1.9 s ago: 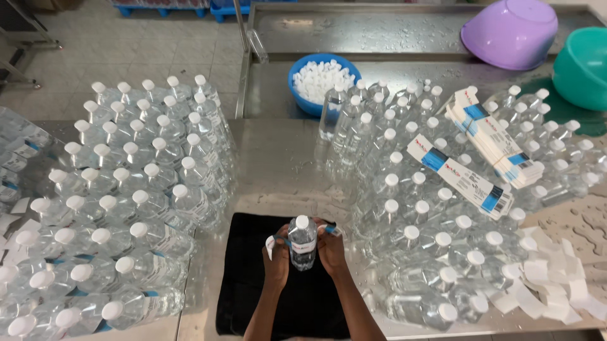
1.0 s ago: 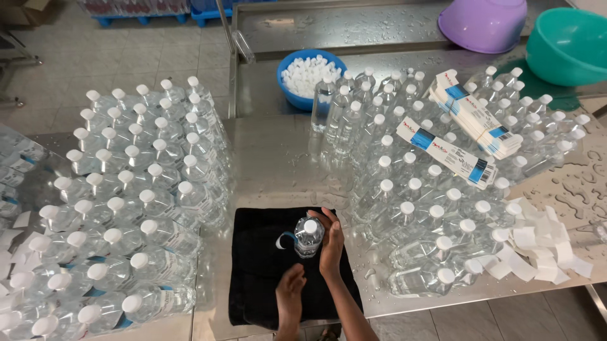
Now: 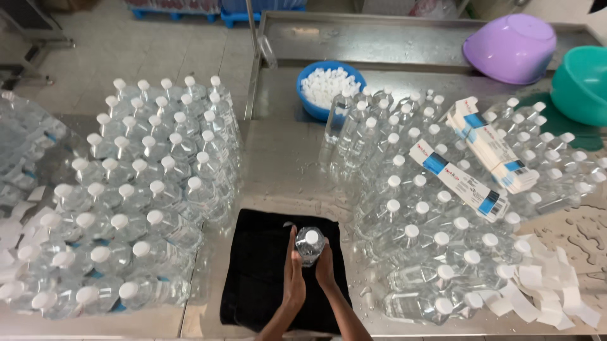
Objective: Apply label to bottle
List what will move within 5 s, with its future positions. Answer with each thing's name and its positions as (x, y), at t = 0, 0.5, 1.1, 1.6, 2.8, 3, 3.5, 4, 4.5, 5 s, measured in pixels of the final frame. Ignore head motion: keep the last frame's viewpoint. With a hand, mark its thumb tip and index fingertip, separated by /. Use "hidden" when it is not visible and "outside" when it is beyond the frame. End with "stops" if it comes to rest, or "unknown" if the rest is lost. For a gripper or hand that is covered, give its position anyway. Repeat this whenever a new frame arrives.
clear water bottle with white cap: (309, 246) (311, 243) (311, 244) (312, 242) (203, 226) (208, 210) stops
blue and white bottle label: (307, 257) (310, 256) (313, 258) (312, 255) (207, 233) hidden hidden hidden hidden hidden
left hand: (296, 259)/(293, 234) (292, 245)/(302, 227) (296, 233)/(314, 230) (288, 226)/(316, 224) unknown
right hand: (326, 240)/(311, 234) (297, 261)/(315, 238) (299, 260)/(312, 235) (299, 261)/(313, 233) (195, 249)/(226, 219) (222, 254)/(238, 227) (351, 262)/(323, 231) (323, 263)/(327, 225) (372, 272)/(349, 244) (471, 204)/(475, 190)

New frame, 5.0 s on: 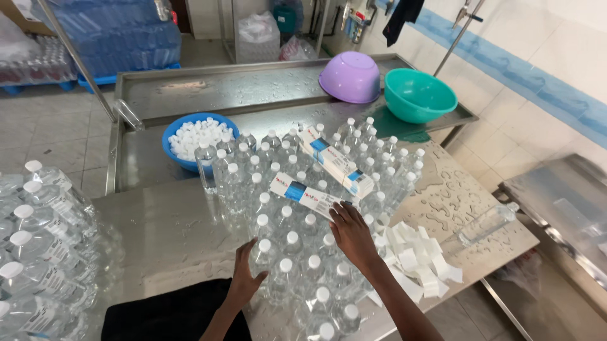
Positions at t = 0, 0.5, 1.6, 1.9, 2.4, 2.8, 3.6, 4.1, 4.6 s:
clear water bottle with white cap: (260, 261) (242, 270) outside outside stops
blue and white bottle label: (311, 198) (310, 198) (226, 295) (188, 326) outside outside outside (166, 329) outside
left hand: (273, 272)/(258, 237) (258, 277)/(228, 253) (190, 326)/(164, 314) outside/(124, 320) outside outside outside outside outside
right hand: (329, 228)/(328, 214) (323, 219)/(320, 212) (261, 307)/(255, 295) (222, 323)/(216, 313) outside outside outside (188, 308)/(202, 295) outside

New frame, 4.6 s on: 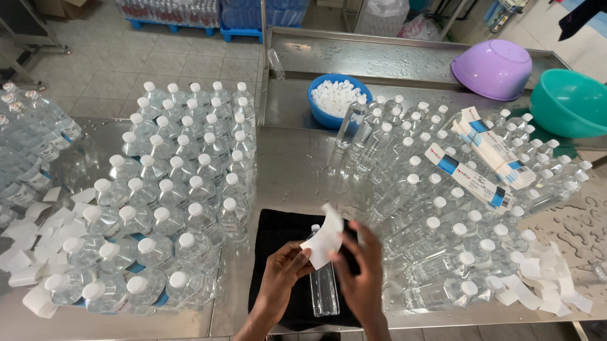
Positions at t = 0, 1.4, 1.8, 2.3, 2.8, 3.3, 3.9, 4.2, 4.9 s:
blue and white bottle label: (323, 240) (321, 262) (321, 260) (328, 252) (314, 244) (315, 251) (335, 242) (339, 234) (323, 248)
left hand: (308, 257)/(315, 252) (303, 248)/(308, 252) (305, 246)/(309, 233) (306, 247)/(310, 232) (311, 253)/(307, 241) (318, 255)/(314, 242) (314, 268)/(313, 248) (308, 261)/(309, 249) (320, 251)/(329, 248)
right hand: (338, 256)/(350, 235) (332, 263)/(330, 238) (330, 262)/(327, 257) (340, 250)/(338, 241) (320, 267)/(326, 247) (327, 274)/(327, 254) (360, 238)/(364, 227) (371, 236)/(389, 218) (327, 260)/(328, 239)

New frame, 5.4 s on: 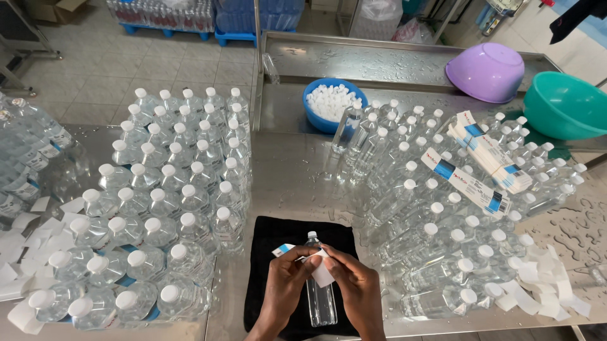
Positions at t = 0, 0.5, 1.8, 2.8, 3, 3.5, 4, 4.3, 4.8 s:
blue and white bottle label: (313, 262) (310, 262) (328, 267) (334, 253) (325, 250) (323, 247) (360, 249) (349, 238) (369, 246)
white piece of backing paper: hidden hidden hidden hidden hidden hidden (390, 255) (464, 267) (562, 259)
left hand: (319, 262)/(324, 256) (319, 267)/(324, 264) (274, 252)/(303, 253) (319, 279)/(315, 238) (293, 255)/(308, 235) (274, 249)/(287, 230) (325, 243)/(339, 228) (326, 236)/(337, 220) (381, 256)/(362, 229)
right hand: (330, 267)/(324, 250) (333, 264)/(324, 257) (393, 296)/(347, 266) (345, 257)/(336, 255) (345, 253)/(339, 250) (366, 257)/(361, 253) (399, 264)/(391, 251) (471, 277)/(463, 267) (546, 253)/(555, 267)

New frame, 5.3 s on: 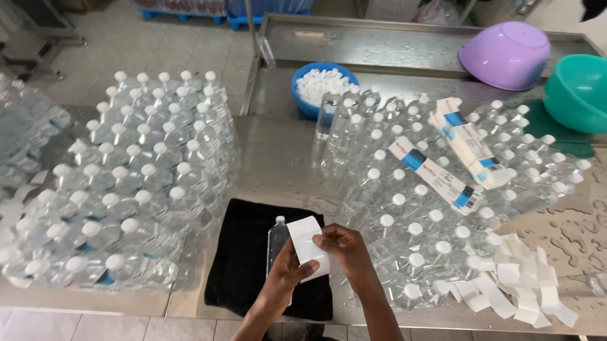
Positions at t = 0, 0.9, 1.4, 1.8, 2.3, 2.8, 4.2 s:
blue and white bottle label: (309, 247) (226, 264) (208, 256) (211, 260) (236, 243) (252, 234) (281, 245)
white piece of backing paper: hidden hidden hidden hidden (116, 217) outside hidden
left hand: (318, 271)/(314, 240) (222, 262)/(229, 252) (201, 260)/(207, 256) (187, 244)/(198, 248) (73, 218)/(95, 214) outside (265, 244)/(269, 241)
right hand: (316, 248)/(318, 250) (228, 263)/(230, 265) (206, 268)/(210, 264) (212, 267)/(213, 253) (244, 255)/(245, 246) (263, 236)/(263, 232) (289, 259)/(293, 252)

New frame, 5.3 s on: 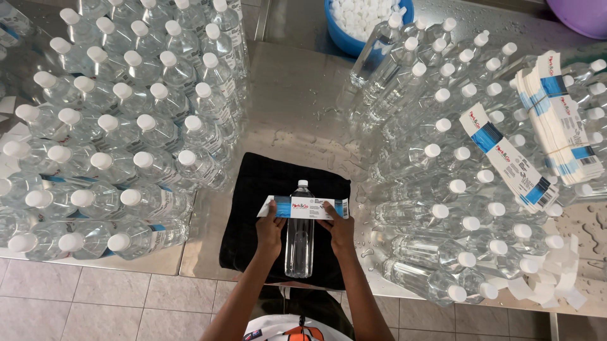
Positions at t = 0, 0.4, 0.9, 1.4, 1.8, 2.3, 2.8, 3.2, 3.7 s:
clear water bottle with white cap: (300, 233) (300, 233) (300, 233) (300, 233) (301, 231) (313, 200) (305, 209) (306, 219) (309, 217)
blue and white bottle label: (303, 207) (303, 206) (303, 205) (303, 206) (304, 206) (317, 195) (306, 210) (300, 225) (298, 222)
left hand: (275, 204)/(279, 207) (276, 202)/(280, 206) (276, 201)/(279, 205) (277, 200)/(281, 205) (282, 199)/(288, 209) (291, 180)/(303, 176) (283, 199)/(293, 183) (287, 209)/(299, 191) (283, 212)/(298, 196)
right hand: (324, 207)/(327, 210) (325, 204)/(326, 210) (325, 205)/(325, 210) (322, 204)/(325, 211) (319, 202)/(331, 213) (337, 178)/(336, 185) (328, 194)/(329, 188) (335, 229)/(348, 219) (293, 231)/(328, 206)

